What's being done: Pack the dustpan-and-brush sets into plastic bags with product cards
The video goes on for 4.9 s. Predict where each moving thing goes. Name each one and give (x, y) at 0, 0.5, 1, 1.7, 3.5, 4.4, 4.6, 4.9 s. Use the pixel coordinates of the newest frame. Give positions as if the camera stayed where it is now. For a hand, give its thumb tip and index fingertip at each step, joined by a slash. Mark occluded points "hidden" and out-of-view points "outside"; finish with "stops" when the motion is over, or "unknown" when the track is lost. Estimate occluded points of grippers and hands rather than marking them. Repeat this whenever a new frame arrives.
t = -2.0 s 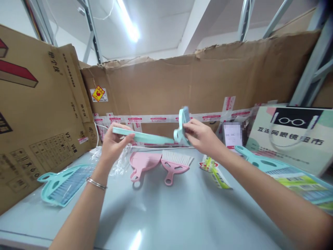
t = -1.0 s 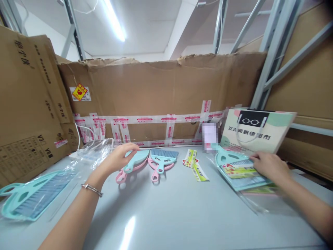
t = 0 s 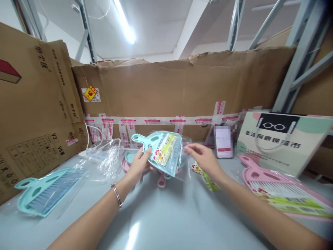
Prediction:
teal dustpan: (163, 151) (176, 160) (218, 140) (172, 157) (135, 154) stops
teal brush with blue bristles: (161, 147) (173, 155) (214, 134) (171, 156) (167, 163) stops
pink dustpan: (278, 189) (278, 189) (278, 189) (278, 189) (211, 163) (175, 152) stops
pink brush with white bristles: (272, 183) (272, 183) (272, 183) (272, 183) (208, 154) (173, 146) stops
green and yellow product card: (166, 149) (181, 157) (217, 145) (201, 156) hidden (213, 160) stops
green and yellow product card: (289, 201) (289, 201) (289, 201) (289, 201) (220, 176) (185, 160) (184, 156) (183, 157)
clear plastic bag: (169, 154) (148, 146) (107, 153) (103, 159) stops
clear plastic bag: (285, 194) (285, 194) (285, 194) (285, 194) (223, 184) (181, 156) stops
left hand: (154, 148)/(153, 148) (132, 141)/(137, 150) (119, 141)/(108, 129) (168, 160)/(166, 148) (161, 149)/(160, 142) (161, 155)/(152, 159) (157, 153)/(149, 158) (156, 154)/(147, 159)
right hand: (185, 146)/(185, 147) (184, 157)/(184, 154) (224, 141)/(225, 138) (196, 149)/(200, 137) (230, 152)/(227, 157) (185, 157)/(187, 155) (190, 154)/(191, 154) (189, 154)/(190, 158)

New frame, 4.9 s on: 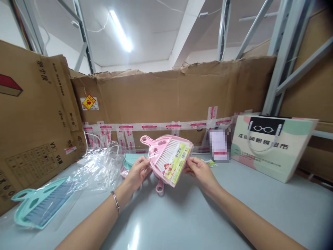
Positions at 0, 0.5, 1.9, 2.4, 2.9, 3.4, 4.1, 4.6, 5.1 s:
pink dustpan: (169, 158) (173, 163) (171, 173) (167, 175) (139, 161) (131, 157) (147, 199) (161, 200) (167, 202)
pink brush with white bristles: (165, 153) (170, 158) (167, 168) (166, 170) (170, 161) (181, 162) (160, 189) (161, 193) (166, 195)
green and yellow product card: (176, 162) (183, 166) (188, 171) (194, 169) (200, 166) stops
clear plastic bag: (172, 160) (168, 161) (101, 168) stops
left hand: (152, 160)/(145, 165) (156, 162)/(152, 168) (160, 171)/(162, 154) (162, 169)/(161, 158) (137, 157)/(130, 156) (119, 144)/(118, 132) (153, 160)/(157, 160) (164, 168)/(166, 163) (165, 170)/(169, 165)
right hand: (184, 159)/(186, 163) (185, 159)/(182, 159) (182, 166)/(180, 165) (175, 165)/(174, 155) (177, 162)/(173, 166) (184, 151)/(187, 151) (168, 168)/(167, 168) (166, 168)/(172, 168) (166, 166)/(163, 165)

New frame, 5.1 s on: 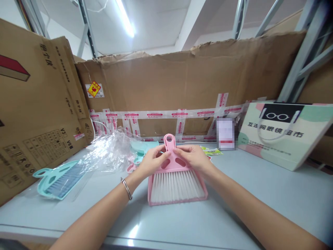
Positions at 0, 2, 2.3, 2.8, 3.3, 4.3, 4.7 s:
pink dustpan: (175, 177) (172, 165) (173, 165) (169, 151) (169, 148) (188, 142) (182, 147)
pink brush with white bristles: (174, 172) (172, 159) (173, 159) (167, 146) (168, 144) (185, 136) (178, 142)
green and yellow product card: (208, 149) hidden (203, 147) (186, 144) (173, 153) (189, 144) (185, 147)
clear plastic bag: (110, 149) (110, 149) (110, 149) (110, 149) (110, 149) (116, 149) (115, 144)
left hand: (172, 152)/(175, 149) (163, 154)/(166, 149) (165, 154)/(168, 152) (158, 140)/(165, 140) (167, 151)/(162, 139) (140, 138)/(138, 136) (146, 139)/(140, 143)

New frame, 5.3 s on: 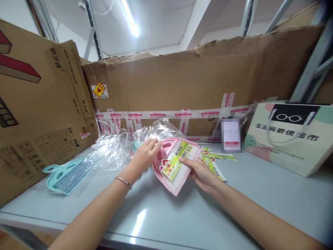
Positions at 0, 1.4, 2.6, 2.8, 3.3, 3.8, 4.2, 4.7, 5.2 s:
pink dustpan: (176, 163) (174, 155) (170, 149) (171, 149) (171, 143) (174, 142) (166, 141) (171, 138) (171, 147)
pink brush with white bristles: (171, 154) (172, 149) (168, 144) (168, 144) (169, 139) (172, 138) (166, 136) (171, 136) (170, 144)
green and yellow product card: (176, 160) (173, 159) (171, 150) (171, 149) (172, 146) (175, 145) (167, 147) (172, 151) (172, 159)
clear plastic bag: (160, 135) (168, 146) (169, 148) (169, 147) (170, 147) (172, 145) (165, 143) (169, 139) (170, 147)
left hand: (156, 148)/(161, 146) (167, 159)/(164, 149) (161, 162)/(164, 146) (163, 165)/(163, 143) (157, 149)/(156, 156) (163, 161)/(164, 144) (153, 149)/(155, 148) (156, 149)/(150, 138) (160, 154)/(160, 153)

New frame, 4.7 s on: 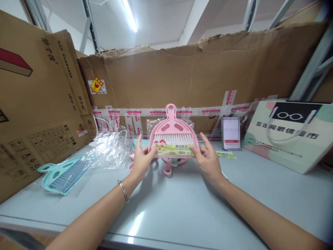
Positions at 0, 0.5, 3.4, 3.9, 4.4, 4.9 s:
teal dustpan: (142, 144) (142, 144) (147, 160) (156, 170) (162, 178) (168, 150)
teal brush with blue bristles: hidden hidden (178, 150) (178, 150) (178, 150) (186, 147)
pink dustpan: (173, 136) (172, 145) (281, 176) stops
pink brush with white bristles: (173, 134) (172, 142) (277, 171) stops
green and yellow product card: (174, 149) (174, 158) (287, 186) stops
clear plastic bag: (172, 137) (173, 146) (280, 181) stops
left hand: (157, 147)/(150, 136) (161, 152)/(160, 151) (130, 129)/(120, 129) (146, 137)/(140, 135) (155, 140)/(149, 132) (156, 145)/(156, 140)
right hand: (191, 147)/(196, 133) (191, 150)/(190, 150) unknown

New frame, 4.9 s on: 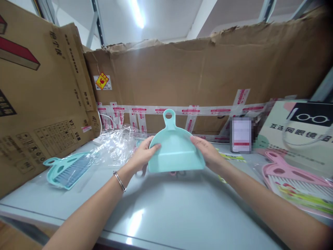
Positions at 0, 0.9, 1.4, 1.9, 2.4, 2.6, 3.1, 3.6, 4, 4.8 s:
teal dustpan: (174, 149) (150, 132) (165, 148) (170, 153) (188, 174) (187, 171) (188, 176) (183, 172) (175, 164) (175, 163)
teal brush with blue bristles: (193, 147) (210, 142) (196, 167) (241, 178) (188, 167) (186, 167) (187, 169) (183, 167) (175, 160) (175, 159)
green and yellow product card: (230, 157) (230, 157) (230, 157) (230, 157) (230, 157) (230, 157) (230, 157) (230, 157) (237, 164) (226, 167)
left hand: (162, 144)/(162, 138) (140, 131)/(138, 128) (154, 142)/(155, 133) (158, 146)/(159, 138) (181, 157)/(182, 150) (178, 156)/(179, 150) (178, 156)/(180, 156) (174, 153)/(175, 154) (167, 148)/(168, 148) (167, 148)/(168, 148)
right hand: (190, 139)/(184, 140) (213, 132)/(214, 136) (199, 147)/(204, 150) (225, 131)/(232, 145) (187, 143)/(194, 135) (187, 143)/(194, 135) (185, 147)/(184, 151) (195, 139)/(190, 145) (237, 159)/(238, 159) (218, 163)/(220, 158)

